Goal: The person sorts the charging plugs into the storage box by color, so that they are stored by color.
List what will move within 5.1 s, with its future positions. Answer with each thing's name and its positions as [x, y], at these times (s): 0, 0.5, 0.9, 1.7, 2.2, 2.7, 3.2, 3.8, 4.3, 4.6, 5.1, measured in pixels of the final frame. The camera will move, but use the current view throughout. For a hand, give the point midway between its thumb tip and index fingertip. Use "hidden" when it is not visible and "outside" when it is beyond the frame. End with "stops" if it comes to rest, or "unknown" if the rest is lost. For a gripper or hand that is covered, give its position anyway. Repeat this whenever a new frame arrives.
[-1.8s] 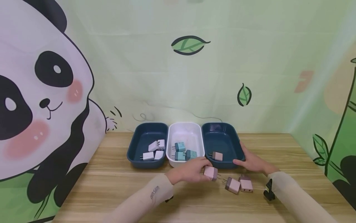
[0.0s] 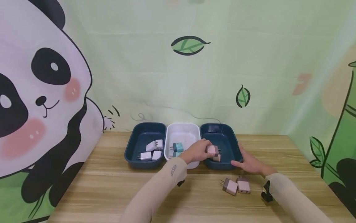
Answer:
left hand: [208, 148] [208, 147] [208, 146] [209, 145] [208, 146] [207, 144] [210, 153] [221, 176] [225, 179] stops

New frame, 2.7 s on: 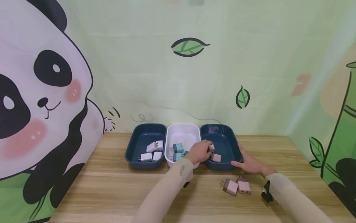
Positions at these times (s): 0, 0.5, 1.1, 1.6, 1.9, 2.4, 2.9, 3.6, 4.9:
pink charging plug: [231, 187] [231, 187] [231, 187] [232, 187] [232, 187] [231, 186] [229, 188] [224, 172] [215, 153]
left hand: [207, 145] [210, 154] [221, 176] [225, 180] [226, 179] [225, 181] [223, 182] [218, 168] [211, 150]

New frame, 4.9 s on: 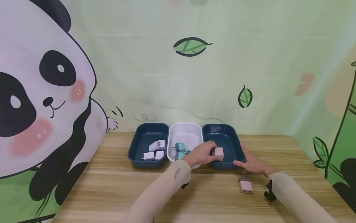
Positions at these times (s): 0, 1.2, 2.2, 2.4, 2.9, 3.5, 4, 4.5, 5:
pink charging plug: [217, 152] [223, 153] [224, 155] [224, 155] [231, 159] stops
left hand: [213, 150] [217, 151] [218, 151] [218, 151] [215, 149] [225, 174] [235, 181] [237, 180] [238, 181]

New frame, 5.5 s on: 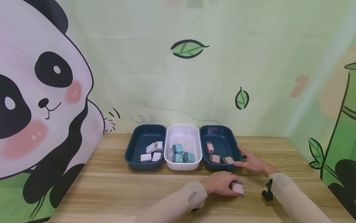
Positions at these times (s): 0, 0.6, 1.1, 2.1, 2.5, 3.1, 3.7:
pink charging plug: [237, 188] [228, 184] [219, 166] [214, 155] stops
left hand: [231, 182] [222, 179] [213, 161] [210, 151] stops

